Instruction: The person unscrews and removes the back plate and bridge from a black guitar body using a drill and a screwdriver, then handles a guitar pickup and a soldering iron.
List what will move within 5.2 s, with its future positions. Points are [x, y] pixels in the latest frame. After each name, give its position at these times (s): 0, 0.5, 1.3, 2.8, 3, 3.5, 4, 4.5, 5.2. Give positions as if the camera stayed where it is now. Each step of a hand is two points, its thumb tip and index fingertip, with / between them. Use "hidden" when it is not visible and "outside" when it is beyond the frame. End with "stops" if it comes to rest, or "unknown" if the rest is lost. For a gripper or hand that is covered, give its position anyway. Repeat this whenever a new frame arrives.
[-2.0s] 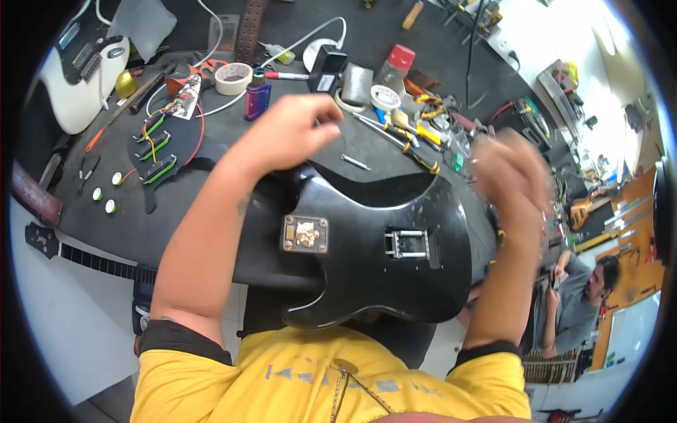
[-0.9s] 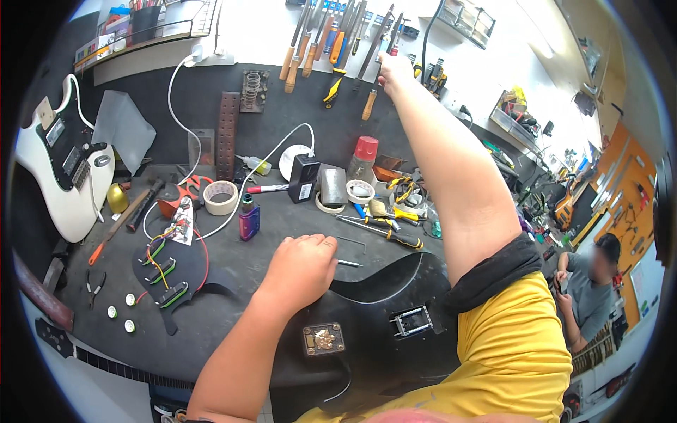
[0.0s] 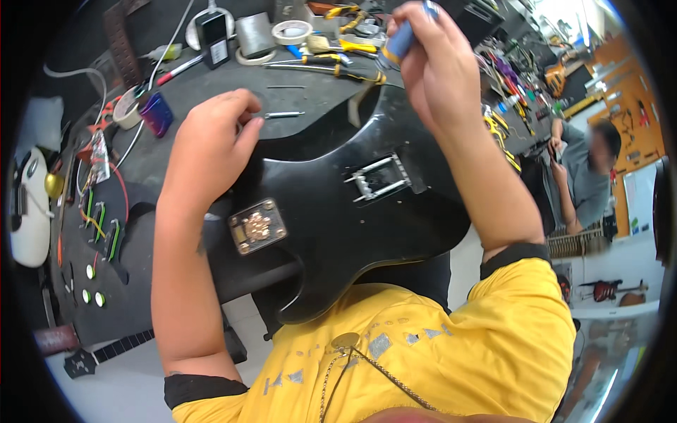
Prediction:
blue-handled screwdriver: [402, 40] [449, 132] [412, 114] hidden hidden hidden hidden hidden hidden
left hand: [254, 123]/[252, 109] [355, 190]/[360, 176] [346, 196]/[354, 181] [368, 188]/[371, 184] [374, 185]/[374, 185] [375, 186]/[374, 185] [378, 186]/[378, 183] [362, 163]/[371, 162] [378, 177]/[379, 169]
right hand: [420, 13]/[401, 16] [464, 115]/[429, 146] [404, 76]/[403, 119] [441, 108]/[407, 142] [437, 110]/[408, 149] [420, 82]/[400, 133] [413, 104]/[395, 145] [474, 42]/[454, 86] [494, 112]/[505, 115]

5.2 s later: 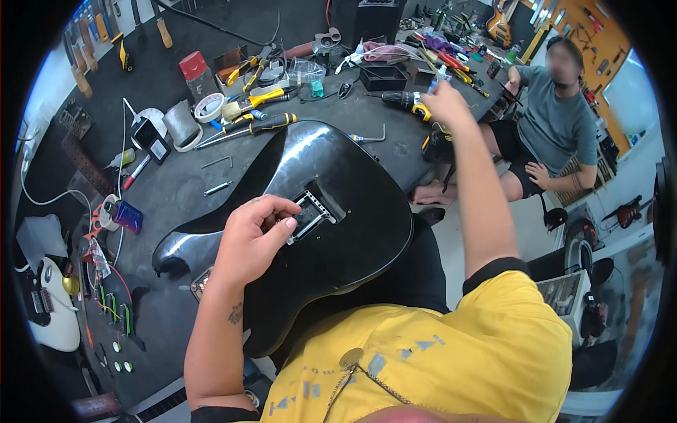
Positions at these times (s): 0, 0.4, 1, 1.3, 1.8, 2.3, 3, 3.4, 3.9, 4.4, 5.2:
yellow and black cordless drill: [423, 110] [426, 105] [414, 123] [382, 137] [374, 137] [377, 135] [376, 140] [385, 137] [388, 133] [398, 131] [386, 149]
left hand: [291, 221]/[293, 212] [287, 225]/[289, 216] [259, 208]/[263, 200] [262, 240]/[253, 214] [263, 243]/[253, 215] [263, 244]/[253, 215] [264, 244]/[254, 217] [267, 243]/[257, 217] [266, 239]/[263, 213] [258, 222]/[263, 214] [259, 232]/[271, 222]
right hand: [420, 95]/[435, 92] [413, 113]/[449, 94] [392, 155]/[424, 84] [365, 174]/[382, 97] [358, 173]/[375, 93] [360, 172]/[376, 92] [363, 175]/[373, 99] [367, 176]/[381, 99] [369, 172]/[385, 91] [377, 171]/[391, 88] [373, 187]/[378, 105]

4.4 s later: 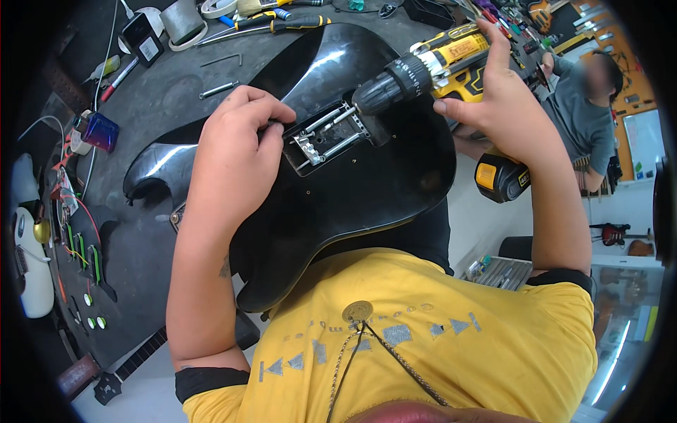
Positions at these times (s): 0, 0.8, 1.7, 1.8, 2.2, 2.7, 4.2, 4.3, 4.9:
yellow and black cordless drill: [457, 69] [439, 81] [437, 86] [438, 86] [436, 84] [435, 85] [511, 101] [509, 98] [474, 68]
left hand: [278, 130]/[286, 120] [276, 144]/[294, 132] [274, 145]/[293, 135] [273, 145]/[293, 135] [274, 143]/[291, 134] [277, 144]/[291, 135] [289, 163]/[297, 156] [287, 164]/[296, 156] [294, 167]/[298, 155]
right hand: [441, 101]/[478, 21] [429, 117]/[460, 32] [435, 118]/[455, 38] [438, 114]/[457, 33] [429, 120]/[461, 45] [436, 118]/[462, 44] [494, 109]/[532, 84] [492, 105]/[531, 85] [453, 64]/[487, 64]

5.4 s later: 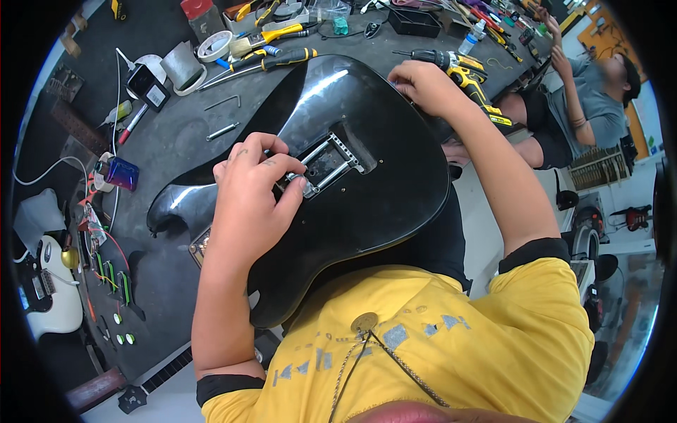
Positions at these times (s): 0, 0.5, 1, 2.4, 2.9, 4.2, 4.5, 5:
blue-handled screwdriver: hidden [362, 38] [333, 87] [321, 90] [328, 69] [334, 57] [353, 47] [339, 57]
left hand: [294, 187]/[294, 173] [293, 186]/[293, 172] [318, 182]/[319, 169] [326, 182]/[329, 168] [314, 183]/[322, 165] [285, 183]/[302, 171] [294, 188]/[299, 180] [293, 186]/[297, 179]
right hand: [398, 85]/[392, 73] outside/[338, 30] [319, 50]/[327, 121] [287, 54]/[329, 110] [296, 7]/[321, 90] outside/[318, 80] outside/[346, 64] [325, 10]/[322, 85]

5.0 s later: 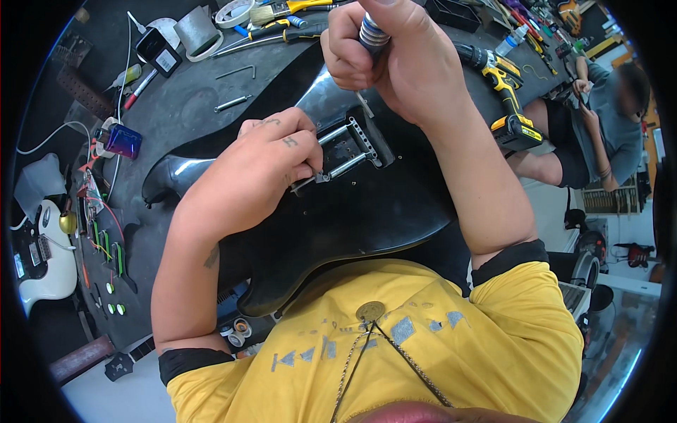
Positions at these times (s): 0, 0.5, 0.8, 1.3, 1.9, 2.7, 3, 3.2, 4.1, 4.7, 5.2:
blue-handled screwdriver: [373, 35] [355, 98] [346, 155] [344, 162] [344, 163] [347, 157] [340, 158] [336, 158] [344, 139] [357, 154] [348, 136]
metal tremolo spring claw: [320, 177] [318, 160] [316, 169] [316, 176] [323, 174] [313, 178] [303, 172] [307, 176] [263, 142] [327, 167] [318, 160]
left hand: [302, 172]/[307, 166] [296, 153]/[313, 143] [296, 155]/[305, 149] [295, 173]/[310, 166] [308, 163]/[317, 154] [300, 171]/[311, 163] [283, 167]/[297, 160] [292, 168]/[306, 159] [286, 171]/[268, 150] [310, 168]/[302, 160] [308, 175]/[302, 156]
right hand: outside/[348, 65] [331, 131]/[336, 113] [361, 167]/[352, 149] [361, 167]/[350, 158] [351, 168]/[359, 159] [351, 167]/[350, 156] [348, 169]/[345, 154] [347, 168]/[347, 157] [354, 146]/[350, 137] [359, 166]/[351, 151] [350, 148]/[347, 139]

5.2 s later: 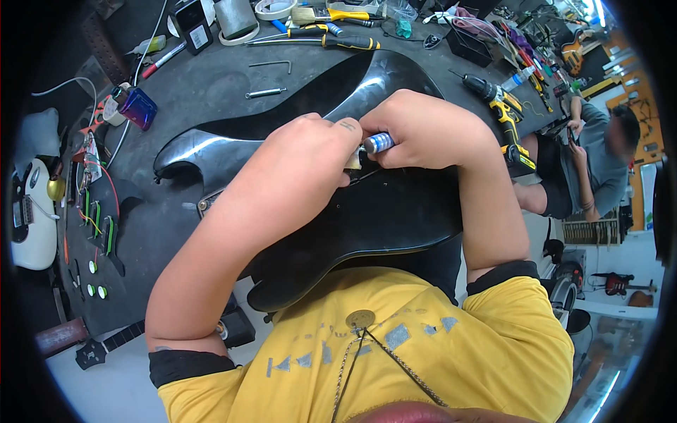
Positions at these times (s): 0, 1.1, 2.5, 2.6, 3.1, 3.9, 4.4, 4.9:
blue-handled screwdriver: [378, 143] [384, 151] [327, 30] [366, 23] [437, 82] [241, 138] [459, 32] hidden
metal tremolo spring claw: [353, 160] [368, 174] [273, 218] [302, 245] [321, 195] [239, 164] [188, 195] [172, 201]
silver tremolo spring: [266, 92] [266, 92] [301, 42] [313, 45] [393, 76] hidden hidden hidden
left hand: [340, 173]/[340, 153] [336, 172]/[344, 162] [267, 217]/[244, 200] [298, 248]/[276, 233] [304, 213]/[296, 198] [225, 147]/[250, 125] [171, 161]/[197, 175] [152, 173]/[178, 184]
right hand: [379, 154]/[375, 146] [388, 163]/[377, 150] [329, 46]/[325, 32] [363, 41]/[363, 29] [411, 90]/[418, 82] [281, 149]/[277, 122] [466, 45]/[465, 31] [466, 49]/[463, 42]

